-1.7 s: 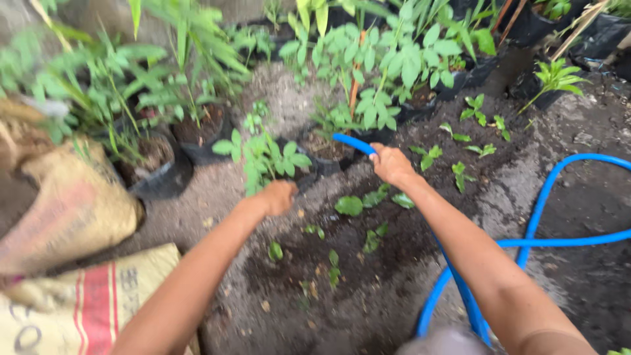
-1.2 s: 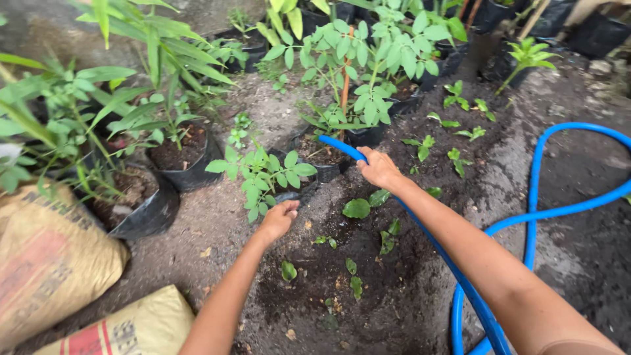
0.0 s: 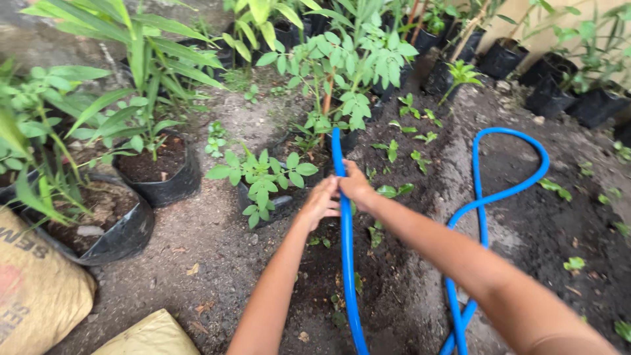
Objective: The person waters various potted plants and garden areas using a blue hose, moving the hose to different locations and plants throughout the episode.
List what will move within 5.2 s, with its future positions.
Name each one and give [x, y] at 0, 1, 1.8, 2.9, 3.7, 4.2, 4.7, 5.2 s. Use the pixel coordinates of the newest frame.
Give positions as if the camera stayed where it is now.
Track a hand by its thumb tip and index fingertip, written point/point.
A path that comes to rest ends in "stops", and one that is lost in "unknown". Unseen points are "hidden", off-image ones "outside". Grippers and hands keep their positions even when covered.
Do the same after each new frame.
blue garden hose: [347, 242] [335, 234] [346, 237] [339, 232] [344, 234] [374, 229] [381, 228] [379, 226]
left hand: [333, 180]/[338, 179] [341, 215]/[332, 194] [354, 216]/[342, 193] [346, 200]/[332, 179] [352, 197]/[339, 178] [382, 216]/[371, 181] [391, 217]/[381, 177] [389, 215]/[381, 176]
right hand: [337, 179]/[343, 161] [339, 173]/[345, 165] [336, 183]/[337, 180] [331, 166]/[336, 147] [337, 163]/[344, 149] [370, 148]/[369, 134] [377, 136]/[371, 126] [377, 133]/[371, 123]

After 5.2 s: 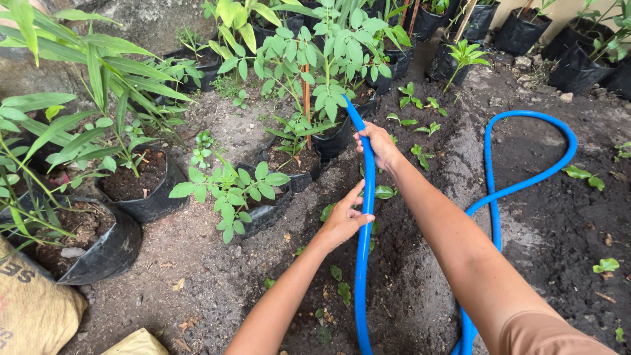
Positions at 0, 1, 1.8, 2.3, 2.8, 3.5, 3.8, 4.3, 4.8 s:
blue garden hose: [365, 232] [352, 239] [343, 226] [336, 232] [317, 235] [333, 246] [363, 242] [356, 248] [336, 246]
left hand: [371, 221]/[362, 179] [359, 209]/[351, 190] [347, 203]/[338, 172] [341, 199]/[331, 171] [317, 203]/[309, 186] [342, 212]/[337, 185] [367, 218]/[357, 194] [298, 214]/[296, 199] [263, 210]/[252, 184]
right hand: [361, 132]/[356, 121] [351, 149]/[348, 152] [337, 133]/[333, 126] [342, 133]/[343, 137] [374, 145]/[363, 156] [341, 136]/[339, 144] [348, 147]/[347, 150] [318, 172]/[314, 174] [306, 165]/[300, 164]

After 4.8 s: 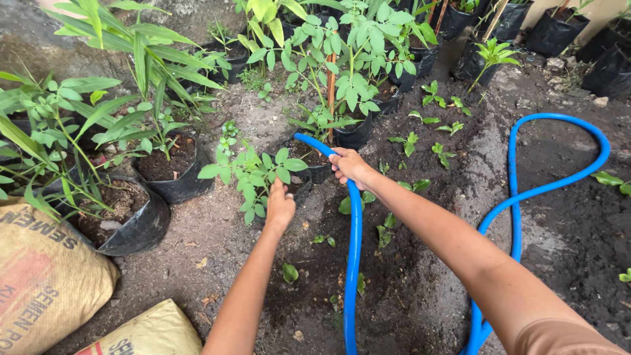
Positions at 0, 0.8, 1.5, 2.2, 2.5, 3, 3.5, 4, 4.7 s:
blue garden hose: [355, 237] [354, 237] [385, 253] [335, 311] [290, 333] [226, 342] outside outside outside
left hand: [287, 197]/[278, 172] [268, 192]/[262, 169] [294, 193]/[289, 174] [325, 221]/[330, 218] [317, 247]/[315, 252] [258, 283]/[259, 289] [275, 314]/[286, 308] [280, 333]/[288, 327] [302, 321]/[314, 320]
right hand: [331, 156]/[325, 155] [334, 153]/[330, 148] [364, 170]/[362, 171] [344, 236]/[345, 221] [288, 289]/[285, 280] [326, 268]/[321, 266] [331, 283]/[323, 280] [343, 299]/[333, 300] [379, 264]/[373, 264]

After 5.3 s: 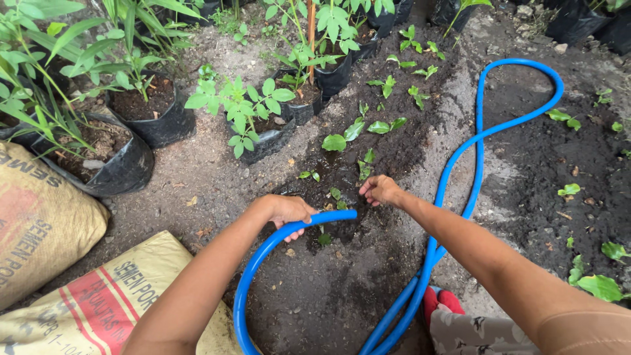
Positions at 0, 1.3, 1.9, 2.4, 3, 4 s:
blue garden hose: [255, 261] [228, 269] [232, 257] [244, 249] [265, 237] [334, 204]
left hand: [308, 221]/[320, 214] [264, 236]/[260, 240] [251, 206]/[246, 211] [273, 197]/[266, 199] [283, 179]/[283, 178] [276, 145]/[279, 140]
right hand: [368, 194]/[362, 193] [347, 201]/[337, 201] [329, 204]/[319, 205] [331, 205]/[319, 205] [277, 222]/[275, 229] [316, 149]/[308, 149]

